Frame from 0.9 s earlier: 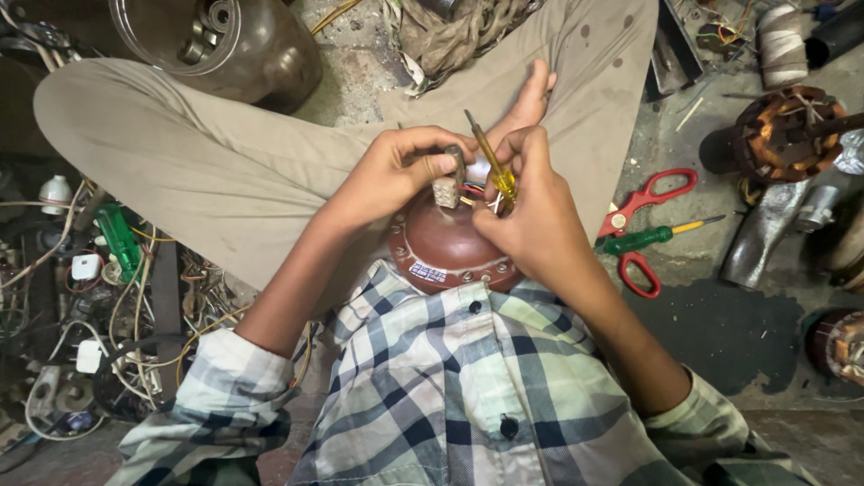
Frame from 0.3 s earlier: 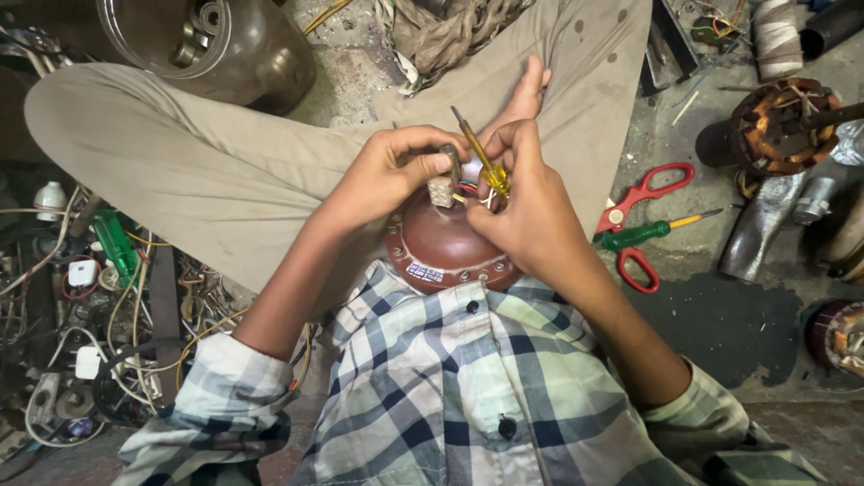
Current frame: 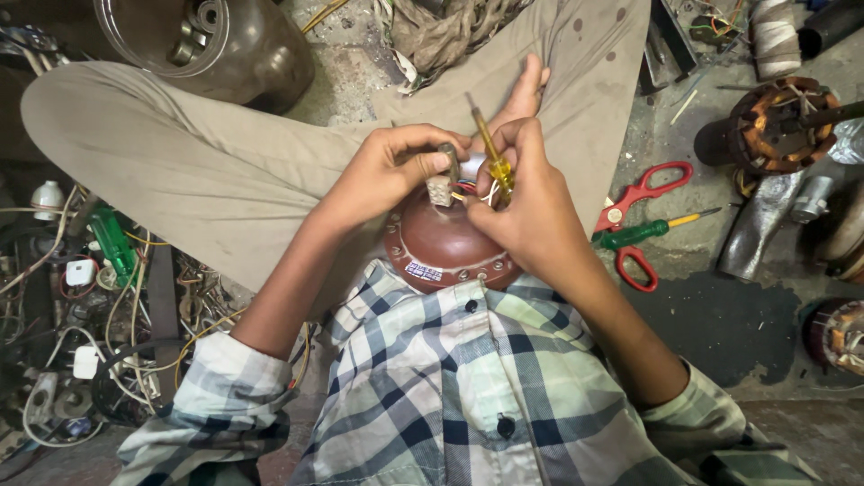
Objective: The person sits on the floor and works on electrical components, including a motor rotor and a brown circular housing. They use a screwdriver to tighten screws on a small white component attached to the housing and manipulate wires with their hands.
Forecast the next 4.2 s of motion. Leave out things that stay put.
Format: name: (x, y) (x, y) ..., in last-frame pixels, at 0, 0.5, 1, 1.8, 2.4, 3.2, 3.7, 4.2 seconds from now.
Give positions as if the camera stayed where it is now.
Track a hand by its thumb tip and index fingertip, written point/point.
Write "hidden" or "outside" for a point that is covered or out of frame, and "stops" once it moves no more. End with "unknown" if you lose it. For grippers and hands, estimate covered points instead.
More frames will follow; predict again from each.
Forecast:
yellow-handled screwdriver: (495, 162) (505, 151) (504, 151) (597, 111) (512, 223) (503, 231) (502, 229) (507, 215)
left hand: (448, 160)/(463, 155) (453, 166)/(467, 154) (477, 160)/(511, 132) (467, 156)/(488, 146) (464, 147)/(480, 137) stops
right hand: (472, 195)/(498, 144) (486, 190)/(508, 132) (482, 185)/(507, 122) (564, 145)/(588, 85) (516, 238)/(528, 217) (509, 244)/(518, 230) (509, 244)/(519, 232) (518, 227)/(528, 188)

